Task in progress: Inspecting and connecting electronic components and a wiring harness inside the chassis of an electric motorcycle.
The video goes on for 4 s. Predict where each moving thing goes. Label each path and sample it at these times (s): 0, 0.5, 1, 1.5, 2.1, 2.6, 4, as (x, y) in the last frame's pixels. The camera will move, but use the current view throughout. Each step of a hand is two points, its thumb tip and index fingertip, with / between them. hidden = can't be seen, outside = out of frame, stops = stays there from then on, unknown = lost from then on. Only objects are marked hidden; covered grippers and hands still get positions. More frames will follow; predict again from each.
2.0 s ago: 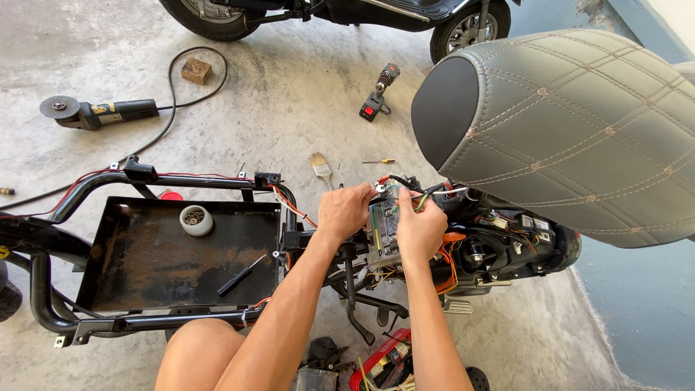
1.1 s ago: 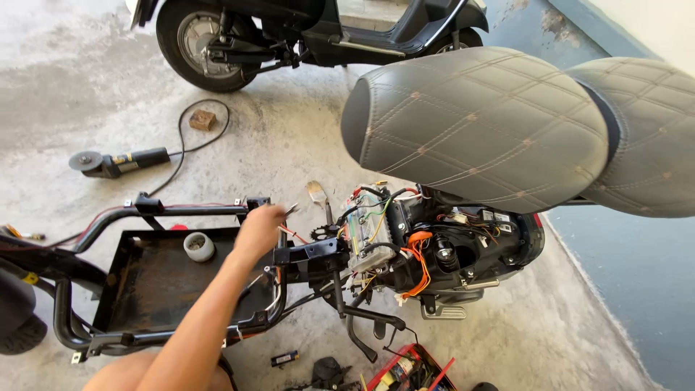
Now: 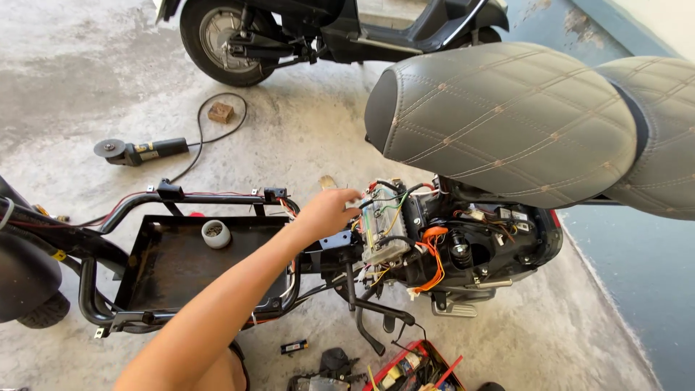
left hand: (357, 215)/(358, 206) (362, 194)/(362, 189) (362, 190)/(353, 195) (355, 203)/(355, 196) (348, 207)/(352, 201) stops

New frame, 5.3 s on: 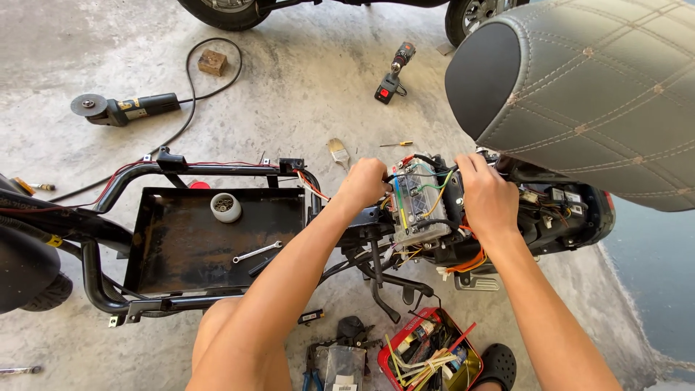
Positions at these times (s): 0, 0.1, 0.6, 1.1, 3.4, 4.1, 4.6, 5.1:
left hand: (387, 190)/(384, 181) (385, 186)/(384, 180) (384, 189)/(383, 180) (387, 203)/(380, 196) (392, 226)/(392, 200) (389, 196)/(383, 205) stops
right hand: (470, 175)/(460, 161) (470, 176)/(460, 161) (471, 177)/(461, 159) (482, 201)/(481, 178) unknown

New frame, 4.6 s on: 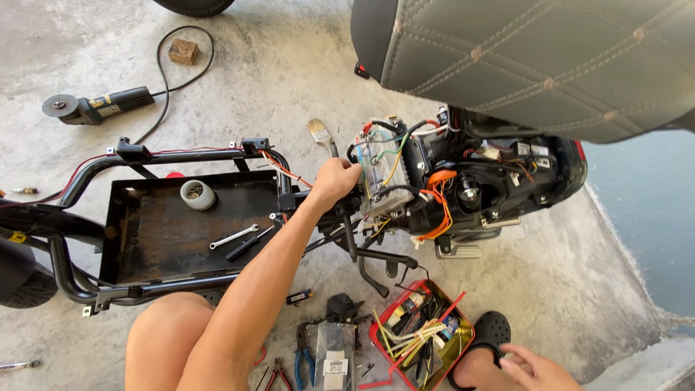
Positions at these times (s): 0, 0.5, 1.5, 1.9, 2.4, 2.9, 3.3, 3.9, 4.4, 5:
left hand: (358, 168)/(352, 179) (359, 169)/(351, 181) (366, 170)/(360, 184) (366, 166)/(356, 178) (365, 169)/(354, 181) (363, 171)/(352, 183) (343, 180)/(348, 191) (342, 236)/(345, 229) (342, 242)/(349, 226) (338, 239)/(344, 220)
right hand: (508, 362)/(504, 350) (490, 351)/(486, 342) (383, 201)/(361, 135) (378, 199)/(362, 135) (375, 201)/(360, 136) (375, 206)/(358, 139) (374, 176)/(356, 130) (351, 239)/(341, 232) (345, 238)/(343, 225) (343, 236)/(342, 224)

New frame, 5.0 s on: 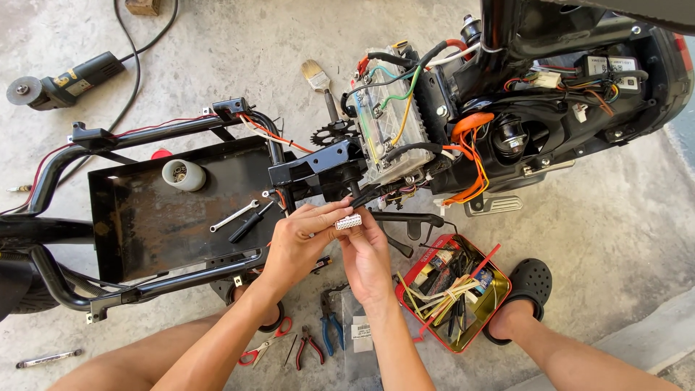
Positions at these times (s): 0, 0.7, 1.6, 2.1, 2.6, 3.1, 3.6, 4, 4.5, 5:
wide white multi-pin connector on black cable: (347, 222) (345, 221) (344, 221) (335, 183) (349, 133) (365, 247) (401, 265) (388, 257) hidden hidden
bunch of colored wires with small white plugs: (393, 197) (393, 197) (393, 197) (393, 197) (393, 197) (393, 197) (406, 210) (407, 203) stops
left hand: (344, 229)/(348, 206) (342, 231)/(347, 208) (340, 231)/(346, 207) (338, 191)/(344, 191) (345, 135)/(346, 138) (371, 248)/(363, 246) (407, 284)/(392, 258) (381, 270)/(373, 257) (412, 270)/(379, 236) (393, 235)/(391, 243)
right hand: (352, 222)/(348, 206) (349, 221)/(346, 206) (350, 221)/(347, 210) (348, 217)/(343, 204) (375, 255)/(372, 241) (448, 229)/(446, 220) (426, 195)/(418, 182) (425, 191)/(420, 181) (420, 189)/(416, 181) (433, 200)/(413, 196)

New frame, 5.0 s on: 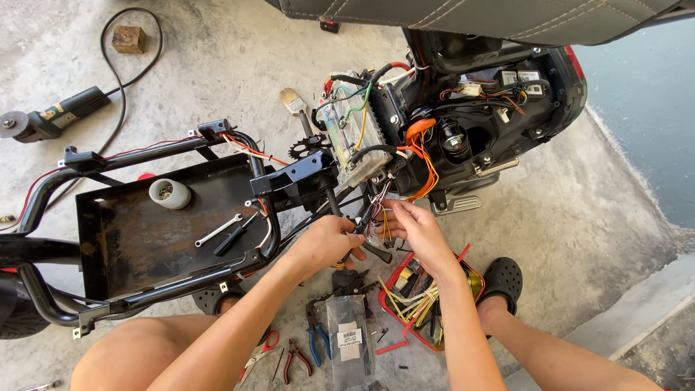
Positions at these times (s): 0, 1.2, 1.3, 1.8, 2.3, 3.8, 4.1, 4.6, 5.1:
bunch of colored wires with small white plugs: (381, 217) (360, 227) (359, 227) (360, 229) (362, 231) (366, 230) (367, 230) (365, 242) (358, 240)
left hand: (361, 237)/(361, 245) (322, 225)/(341, 215) (322, 226)/(341, 216) (323, 230)/(341, 219) (324, 231)/(340, 223) (331, 229)/(343, 223) (332, 229)/(341, 224) (336, 224)/(343, 218) (322, 222)/(337, 209)
right hand: (396, 205)/(380, 203) (375, 218)/(363, 225) (374, 219)/(363, 225) (378, 221)/(364, 222) (380, 221)/(367, 225) (383, 223)/(371, 226) (383, 223)/(370, 225) (374, 233)/(364, 226) (374, 232)/(365, 227)

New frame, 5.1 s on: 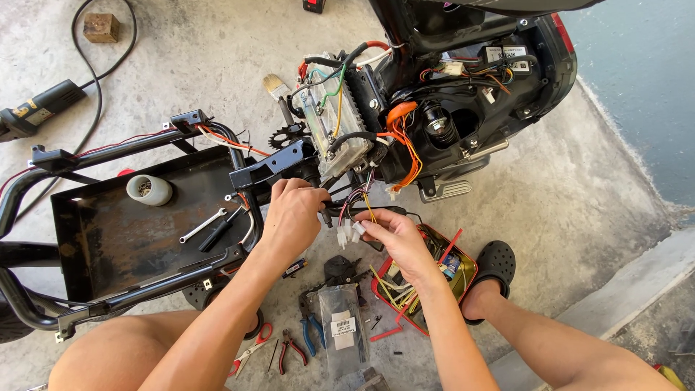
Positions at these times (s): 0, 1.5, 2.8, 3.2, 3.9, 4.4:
wide white multi-pin connector on black cable: hidden hidden hidden hidden (291, 205) (289, 190)
bunch of colored wires with small white plugs: (351, 230) (359, 232) (370, 222) (368, 225) (354, 225) (353, 219)
left hand: (309, 214)/(326, 200) (324, 219)/(335, 212) (344, 239)/(337, 224) (320, 208)/(320, 213) (297, 213)/(296, 201) (293, 195)/(282, 184)
right hand: (364, 223)/(355, 218) (367, 222)/(357, 219) (367, 217)/(359, 223) (362, 223)/(355, 221) (355, 216)/(348, 211) (383, 203)/(362, 206)

